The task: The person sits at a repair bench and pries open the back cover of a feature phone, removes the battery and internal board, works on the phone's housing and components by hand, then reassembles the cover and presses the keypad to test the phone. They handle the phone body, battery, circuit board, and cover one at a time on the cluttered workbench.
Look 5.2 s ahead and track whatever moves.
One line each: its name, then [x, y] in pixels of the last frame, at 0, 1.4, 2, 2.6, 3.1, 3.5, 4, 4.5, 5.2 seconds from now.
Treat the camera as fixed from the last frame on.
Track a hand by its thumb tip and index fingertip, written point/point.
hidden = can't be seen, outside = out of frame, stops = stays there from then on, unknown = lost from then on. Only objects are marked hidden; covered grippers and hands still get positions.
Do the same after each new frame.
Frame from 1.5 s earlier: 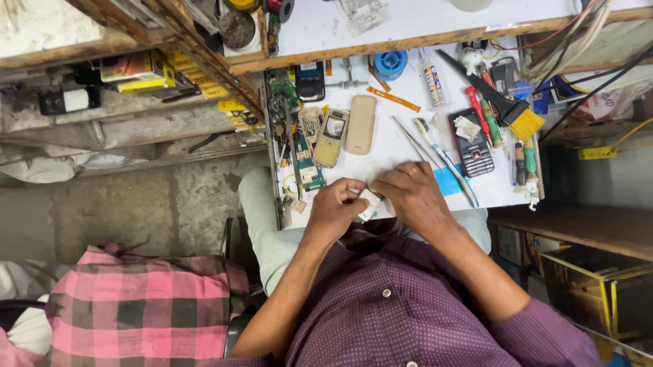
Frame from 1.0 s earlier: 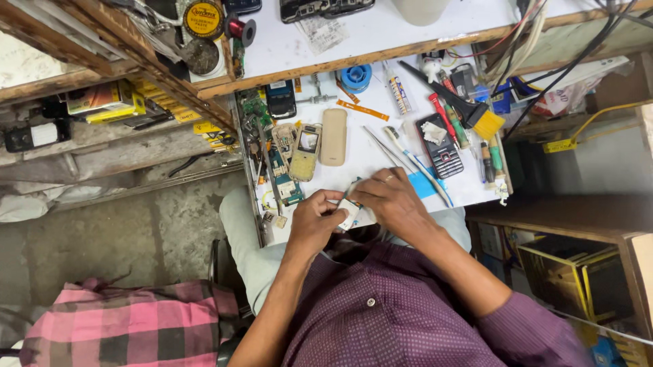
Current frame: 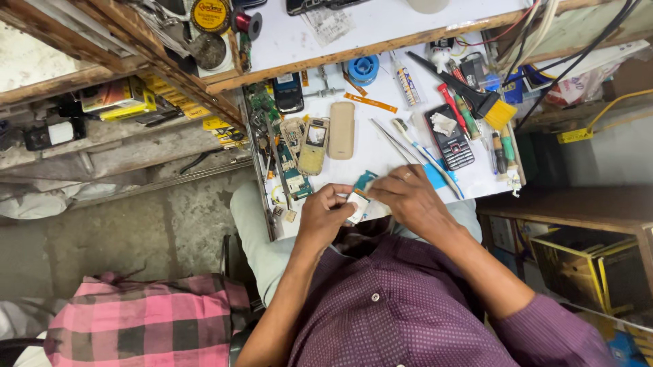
teal phone circuit board with screen and white keypad: [359, 198] [368, 164] [365, 172] [370, 191] [365, 191] [349, 187] [352, 182] [359, 187] [356, 202]
crumpled off-white cleaning cloth: [377, 209] [387, 160] [386, 172] [367, 193] [392, 168] [413, 148] [418, 135] stops
left hand: [355, 206]/[353, 191] [365, 176]/[360, 160] [364, 186]/[356, 174] [366, 201]/[359, 187] [363, 202]/[356, 189] [349, 200]/[342, 186] [350, 196]/[341, 180] [358, 214]/[354, 186] [342, 193]/[341, 184]
right hand: [384, 200]/[365, 190] [378, 159]/[373, 154] [388, 164]/[380, 159] [381, 201]/[365, 184] [383, 200]/[368, 187] [427, 162]/[411, 149] [368, 190]/[362, 168] [373, 193]/[365, 178] [374, 205]/[365, 191]

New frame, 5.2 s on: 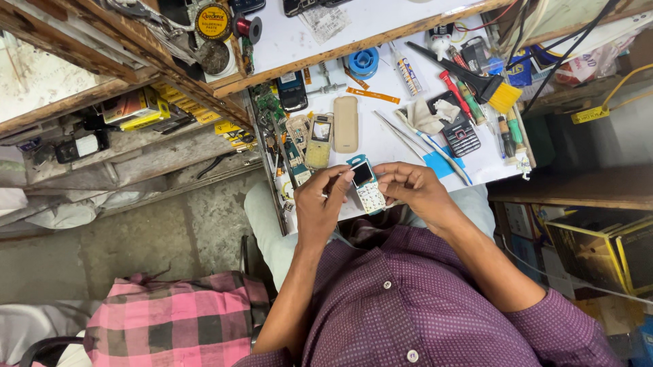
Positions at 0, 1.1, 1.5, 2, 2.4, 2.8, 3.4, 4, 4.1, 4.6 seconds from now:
teal phone circuit board with screen and white keypad: [365, 185] [372, 190] [372, 191] [374, 195] [376, 193] [377, 195] [375, 190] [364, 186] [360, 185] [367, 180]
crumpled off-white cleaning cloth: [425, 117] [425, 117] [425, 117] [425, 117] [425, 117] [425, 117] [425, 117] [422, 104] [427, 102] [364, 175]
left hand: [350, 176]/[348, 168] [360, 185]/[359, 172] [361, 189]/[362, 175] [361, 188]/[363, 178] [361, 187]/[363, 178] [363, 182]/[366, 172] [362, 182]/[370, 179] [350, 181]/[359, 168] [346, 180]/[356, 167] [356, 182]/[355, 164]
right hand: [384, 188]/[374, 174] [383, 180]/[379, 174] [385, 181]/[380, 174] [384, 183]/[381, 176] [384, 183]/[379, 175] [387, 178]/[383, 170] [389, 168]/[384, 165] [435, 109]/[437, 99] [443, 104]/[452, 100] [381, 181]/[370, 171]

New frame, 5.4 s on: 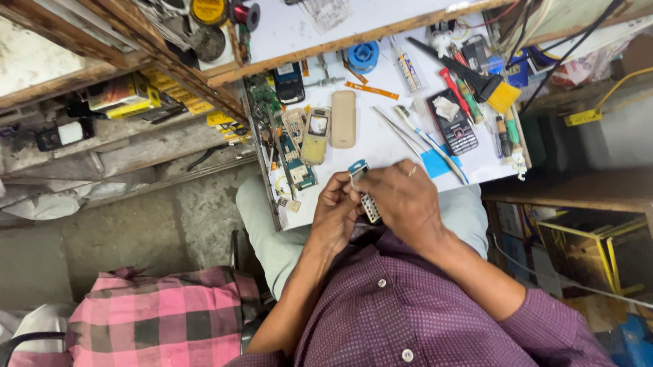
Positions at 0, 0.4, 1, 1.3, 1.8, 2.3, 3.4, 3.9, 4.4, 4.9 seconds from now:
teal phone circuit board with screen and white keypad: [365, 194] [364, 192] [366, 192] [350, 185] [351, 178] stops
crumpled off-white cleaning cloth: [359, 181] [360, 184] [361, 188] [435, 115] [438, 89] [438, 89] [361, 158] [360, 161] [351, 166] [358, 166]
left hand: [358, 190]/[355, 177] [358, 189]/[352, 175] [357, 187]/[358, 174] [333, 183]/[348, 169] [335, 176]/[350, 163] [337, 178]/[349, 161] [343, 175]/[350, 159] [346, 181]/[346, 168] stops
right hand: [379, 186]/[365, 176] [376, 185]/[365, 177] [375, 185]/[363, 177] [451, 118]/[454, 113] [396, 170]/[393, 160] [402, 155]/[404, 149] [380, 173]/[370, 164] [374, 182]/[361, 167] stops

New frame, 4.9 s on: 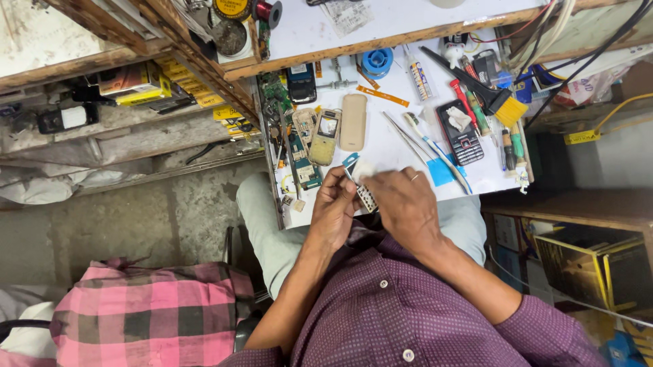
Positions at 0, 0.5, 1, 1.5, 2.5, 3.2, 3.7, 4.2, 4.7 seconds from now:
teal phone circuit board with screen and white keypad: [360, 186] [356, 182] [371, 175] [388, 170] [378, 182] [381, 183] [385, 180] [380, 179] [375, 181]
crumpled off-white cleaning cloth: [364, 171] [436, 112] [444, 118] stops
gold phone front housing with keypad: [325, 137] [325, 137] [325, 137] [324, 135] [340, 172] [343, 172] [342, 175] [347, 177] [359, 184]
left hand: [351, 184]/[350, 171] [341, 178]/[352, 164] [362, 168]/[367, 159] [329, 144]/[309, 112] [361, 164]/[356, 148] [366, 165]/[359, 144] [322, 147]/[358, 146] [331, 149]/[361, 149] [346, 158]/[366, 156]
right hand: [378, 190]/[365, 176] [448, 116]/[451, 106] [380, 178]/[381, 153] [397, 175]/[399, 149] [391, 184]/[385, 159] [400, 182]/[384, 170] [401, 181]/[386, 165] [396, 183]/[385, 167] [387, 185]/[378, 171]

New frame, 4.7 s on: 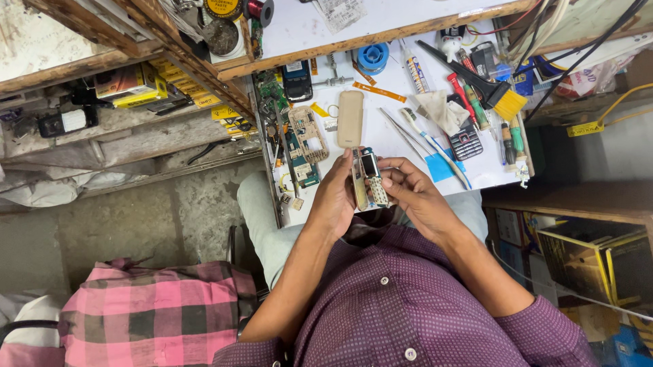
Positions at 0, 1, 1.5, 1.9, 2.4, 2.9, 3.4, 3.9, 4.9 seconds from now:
teal phone circuit board with screen and white keypad: [373, 177] [370, 181] [389, 172] [389, 182] [385, 190] [388, 193] [388, 194] [387, 196] [383, 203]
gold phone front housing with keypad: [358, 180] [365, 185] [387, 175] [389, 184] [385, 188] [388, 190] [388, 191] [386, 193] [381, 203]
left hand: [344, 154]/[364, 151] [351, 157]/[378, 150] [386, 182]/[387, 166] [368, 192]/[370, 162] [376, 184]/[379, 161] [380, 177]/[378, 167] [380, 177]/[380, 167] [379, 180]/[380, 170] [371, 187]/[370, 178]
right hand: [386, 181]/[376, 167] [370, 192]/[374, 170] [390, 179]/[409, 137] [401, 182]/[402, 169] [393, 183]/[396, 164] [388, 187]/[395, 168] [388, 187]/[394, 168] [387, 189]/[394, 170] [383, 197]/[383, 180]

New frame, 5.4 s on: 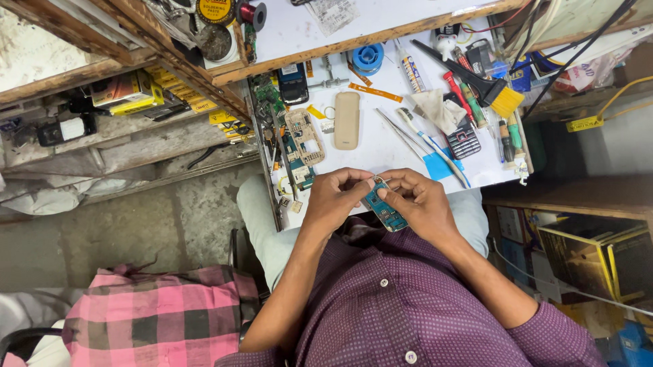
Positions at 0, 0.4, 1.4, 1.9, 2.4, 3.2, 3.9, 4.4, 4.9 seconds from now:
teal phone circuit board with screen and white keypad: [385, 205] [384, 204] [395, 174] [382, 190] [387, 189] [384, 188] [324, 183] [279, 202] [297, 178]
gold phone front housing with keypad: [383, 206] [382, 205] [390, 170] [382, 187] [387, 184] [385, 186] [324, 183] [279, 202] [297, 178]
beige phone inner frame with cutouts: [305, 137] [305, 137] [305, 137] [305, 137] [305, 137] [305, 137] [305, 137] [294, 131] [349, 172]
left hand: [371, 182]/[372, 179] [374, 183]/[372, 178] [381, 187]/[378, 181] [375, 197]/[377, 181] [378, 196]/[377, 179] [364, 180]/[364, 158] [315, 178]/[319, 166] [268, 192]/[272, 176] [317, 172]/[294, 157]
right hand: [381, 193]/[379, 177] [383, 190]/[381, 175] [404, 170]/[412, 154] [391, 194]/[389, 182] [391, 187]/[390, 180] [394, 179]/[387, 173] [353, 170]/[353, 167] [299, 158]/[304, 120] [356, 187]/[352, 160]

